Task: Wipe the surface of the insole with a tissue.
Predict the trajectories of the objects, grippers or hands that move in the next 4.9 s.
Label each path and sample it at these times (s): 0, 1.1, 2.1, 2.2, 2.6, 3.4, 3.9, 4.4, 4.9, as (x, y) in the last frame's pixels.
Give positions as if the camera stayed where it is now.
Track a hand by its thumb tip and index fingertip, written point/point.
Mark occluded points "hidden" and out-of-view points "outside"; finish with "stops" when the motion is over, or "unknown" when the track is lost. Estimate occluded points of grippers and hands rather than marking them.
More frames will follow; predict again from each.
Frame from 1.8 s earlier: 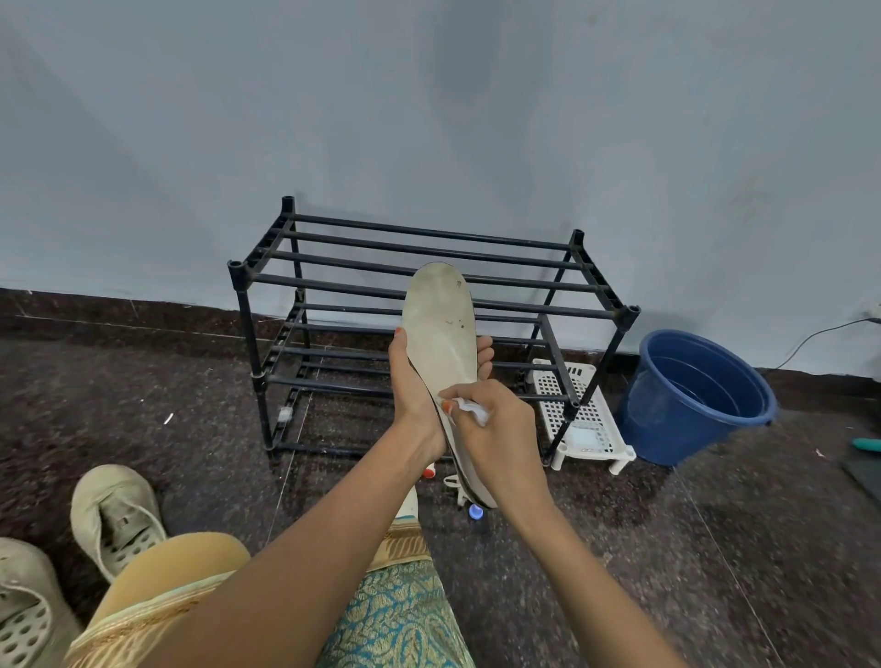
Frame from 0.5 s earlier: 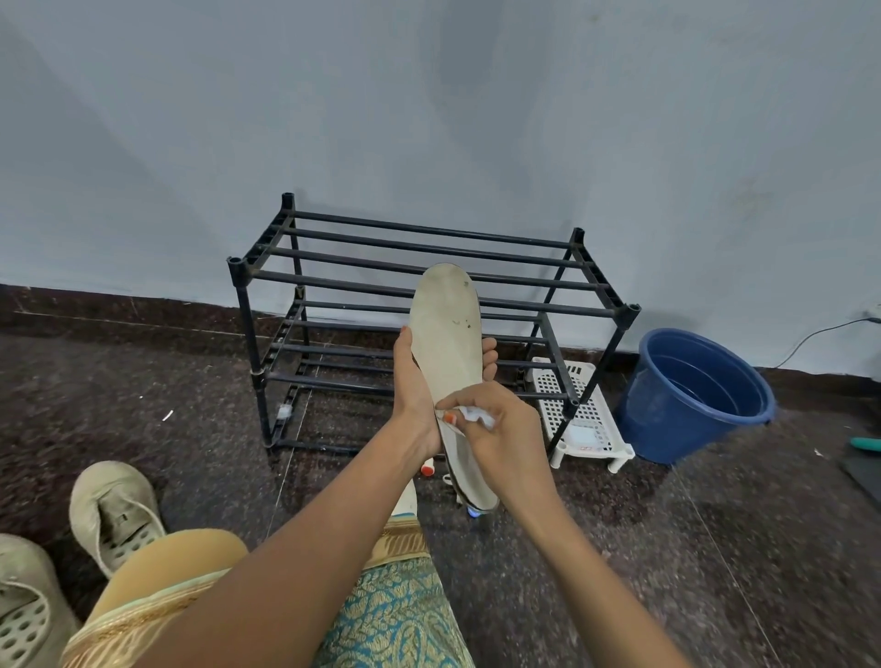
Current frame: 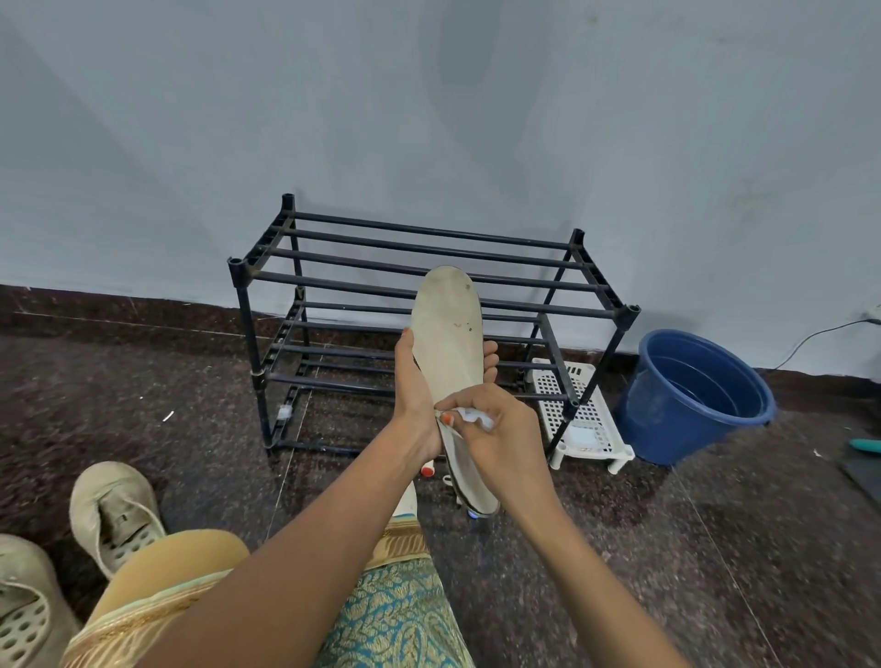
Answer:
small white tissue: (472, 416) (471, 419) (489, 408) (488, 408) (482, 418) (489, 404) (497, 417) (479, 423) (470, 419)
right hand: (444, 411)/(434, 409) (453, 410)/(437, 407) (475, 397)/(461, 390) (474, 396)/(460, 387) (467, 407)/(450, 399) (473, 392)/(462, 383) (477, 404)/(463, 399) (455, 409)/(444, 404) (447, 406)/(436, 400)

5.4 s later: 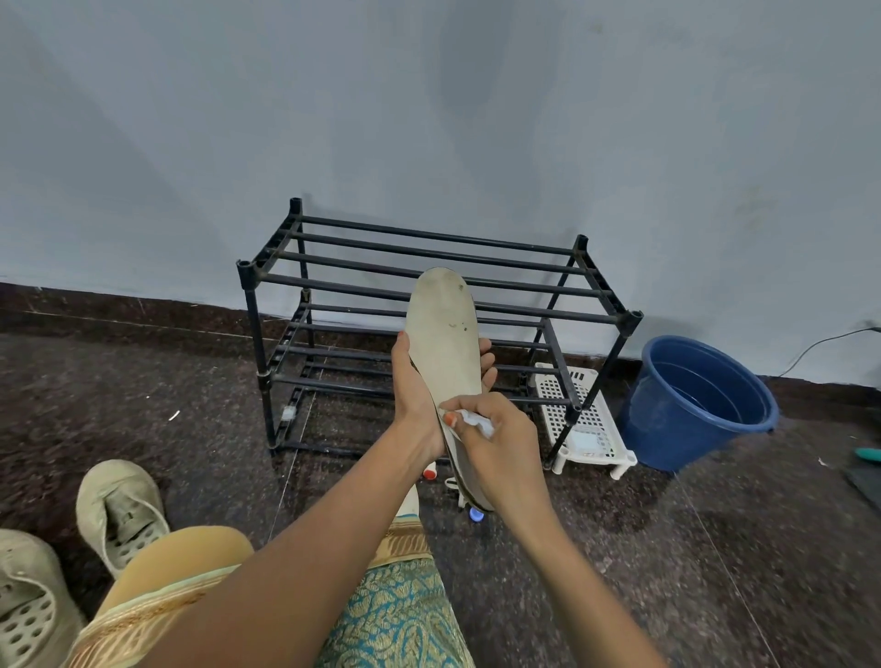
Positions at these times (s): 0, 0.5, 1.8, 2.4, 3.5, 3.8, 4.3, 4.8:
beige shoe insole: (449, 369) (447, 369) (462, 343) (460, 341) (463, 344) (456, 345) (463, 347) (465, 345)
small white tissue: (475, 421) (477, 427) (486, 395) (490, 402) (494, 386) (497, 411) (504, 392) (510, 385)
left hand: (411, 331)/(480, 338) (411, 332)/(478, 337) (427, 320)/(499, 338) (420, 320)/(510, 348) (424, 323)/(498, 352) (414, 323)/(495, 344) (418, 322)/(509, 347) (423, 321)/(520, 352)
right hand: (448, 411)/(439, 407) (450, 417)/(439, 414) (465, 385)/(453, 376) (472, 393)/(459, 382) (479, 381)/(468, 372) (480, 401)/(465, 394) (488, 384)/(474, 376) (493, 377)/(481, 364)

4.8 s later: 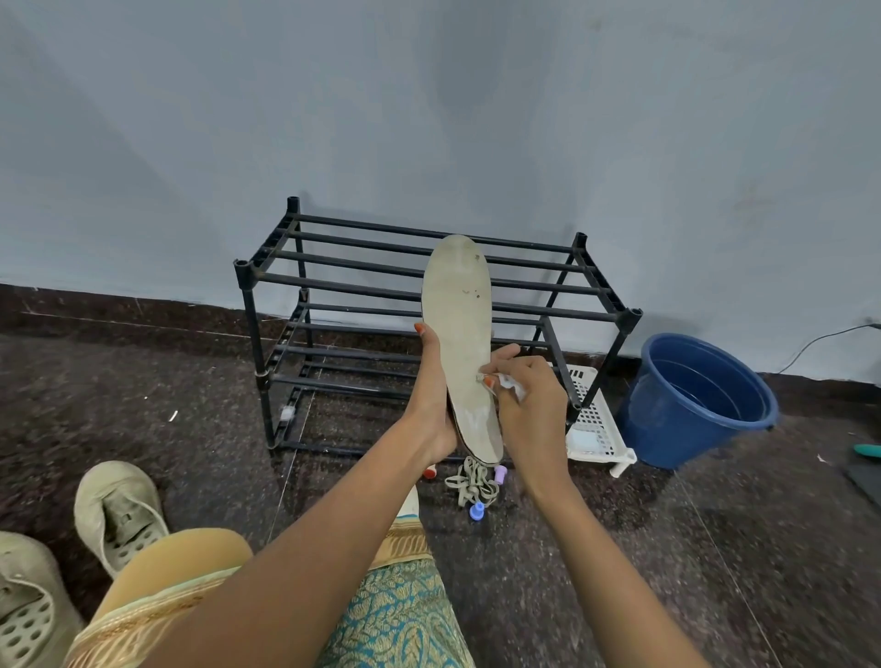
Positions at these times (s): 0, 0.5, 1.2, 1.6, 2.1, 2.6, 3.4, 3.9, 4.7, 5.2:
small white tissue: (509, 384) (504, 409) (477, 406) (476, 420) (472, 415) (476, 407) (481, 419) (488, 401) (485, 408) (495, 408)
left hand: (421, 320)/(519, 351) (409, 321)/(494, 335) (413, 321)/(511, 353) (417, 321)/(507, 358) (411, 321)/(498, 350) stops
right hand: (493, 376)/(481, 363) (486, 402)/(472, 391) (459, 398)/(442, 392) (456, 412)/(439, 405) (451, 411)/(433, 405) (456, 403)/(440, 395) (460, 411)/(443, 406) (466, 398)/(459, 385) (466, 405)/(457, 394) (476, 404)/(467, 394)

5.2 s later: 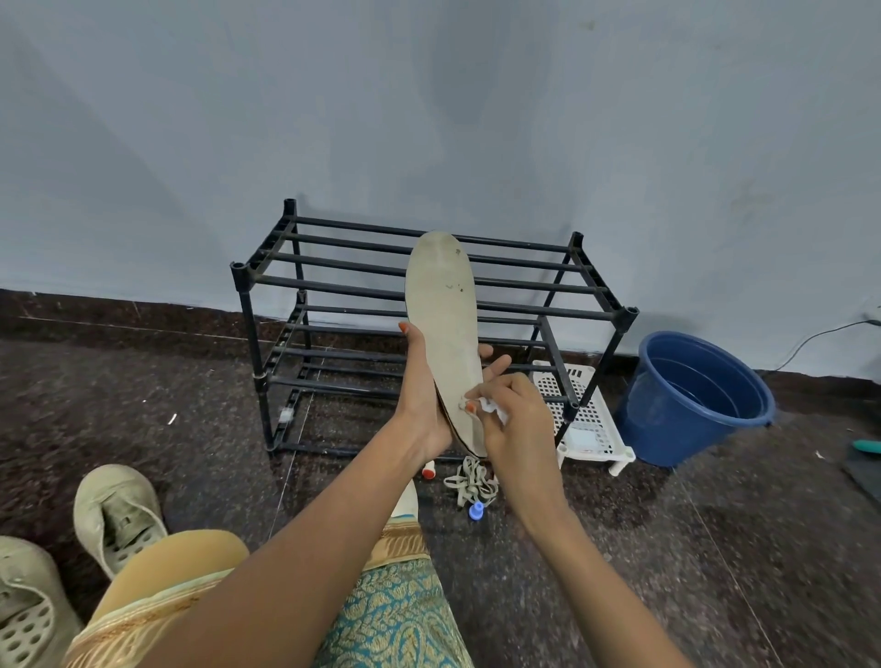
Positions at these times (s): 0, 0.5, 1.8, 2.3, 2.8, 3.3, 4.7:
small white tissue: (491, 408) (498, 434) (501, 411) (509, 405) (476, 412) (476, 418) (485, 437)
left hand: (409, 318)/(495, 353) (405, 318)/(491, 348) (396, 319)/(479, 334) (432, 317)/(495, 335) (426, 318)/(493, 328) (425, 315)/(497, 330) (416, 318)/(492, 331)
right hand: (472, 404)/(463, 393) (478, 429)/(466, 421) (484, 406)/(472, 396) (484, 393)/(478, 380) (461, 406)/(447, 395) (462, 413)/(443, 401) (476, 434)/(453, 425)

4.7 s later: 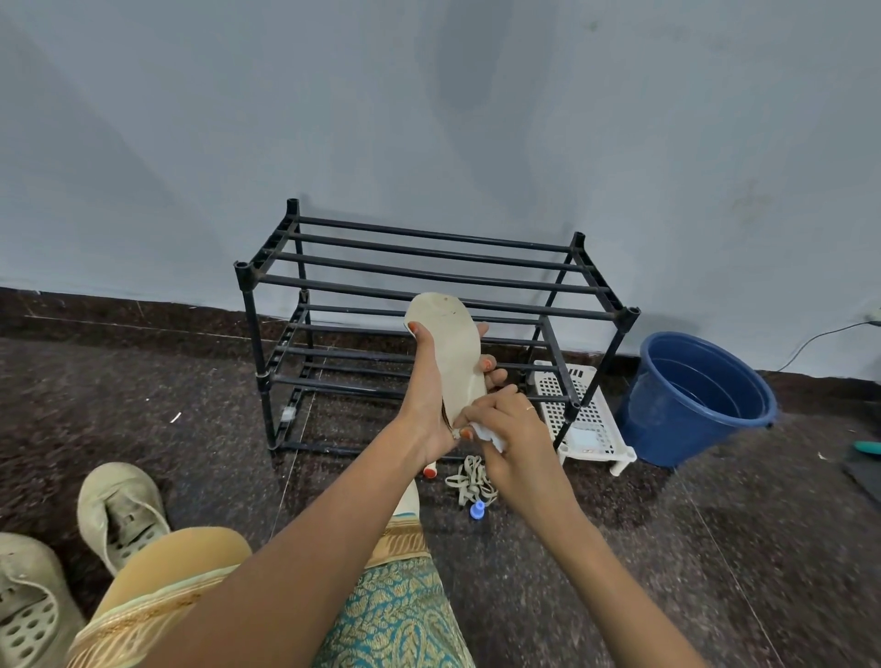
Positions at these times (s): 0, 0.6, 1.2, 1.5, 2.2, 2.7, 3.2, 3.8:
beige shoe insole: (457, 353) (453, 354) (448, 351) (456, 353) (469, 358) (456, 355) (455, 356) (469, 370)
small white tissue: (487, 435) (495, 435) (485, 432) (498, 419) (502, 402) (491, 429) (487, 424) (502, 388)
left hand: (418, 318)/(494, 331) (417, 319)/(489, 328) (410, 317)/(481, 322) (422, 315)/(488, 329) (436, 321)/(499, 335) (421, 320)/(488, 331) (423, 320)/(488, 330) (438, 330)/(500, 339)
right hand: (478, 433)/(455, 423) (496, 433)/(466, 423) (482, 434)/(456, 417) (499, 420)/(476, 406) (488, 399)/(477, 388) (479, 426)/(460, 412) (477, 422)/(460, 403) (493, 387)/(481, 373)

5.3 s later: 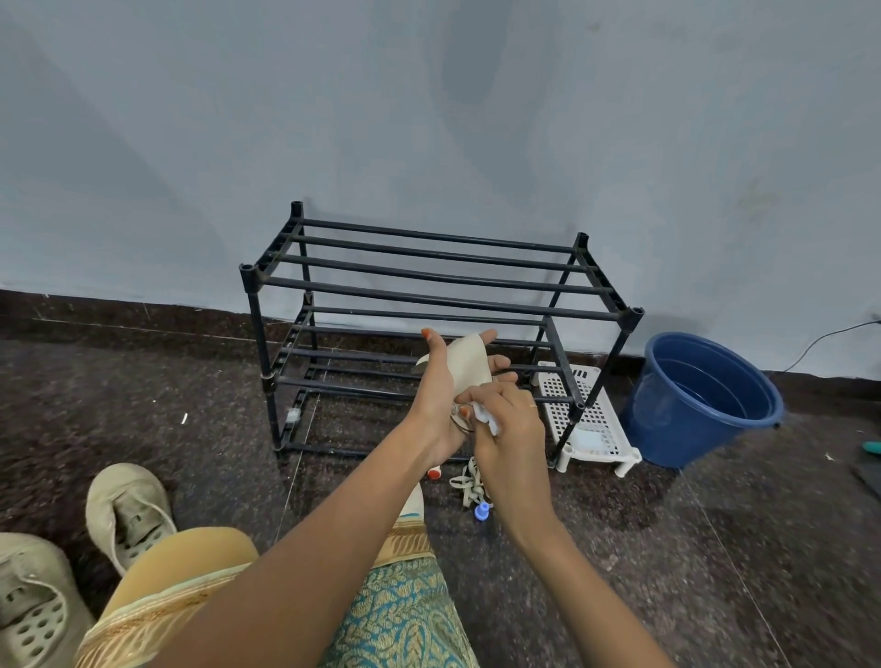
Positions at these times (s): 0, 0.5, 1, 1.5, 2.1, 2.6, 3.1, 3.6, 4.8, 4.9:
beige shoe insole: (467, 361) (467, 367) (465, 366) (473, 369) (473, 370) (434, 363) (363, 458) (330, 531) stops
small white tissue: (485, 416) (504, 421) (501, 431) (509, 399) (517, 402) (481, 431) (395, 508) (347, 571) (396, 497) (406, 496)
left hand: (430, 325)/(497, 336) (428, 327)/(497, 336) (427, 326)/(494, 335) (439, 329)/(505, 339) (440, 331)/(500, 343) (428, 361)/(420, 346) (356, 458)/(351, 435) (319, 529)/(318, 512) (361, 497)/(360, 490) (369, 498)/(367, 495)
right hand: (473, 410)/(455, 395) (497, 421)/(483, 403) (496, 426)/(478, 407) (493, 392)/(486, 375) (492, 389)/(485, 384) (455, 421)/(450, 421) (377, 505)/(373, 505) (332, 564)/(330, 569) (383, 493)/(379, 498) (393, 492)/(392, 496)

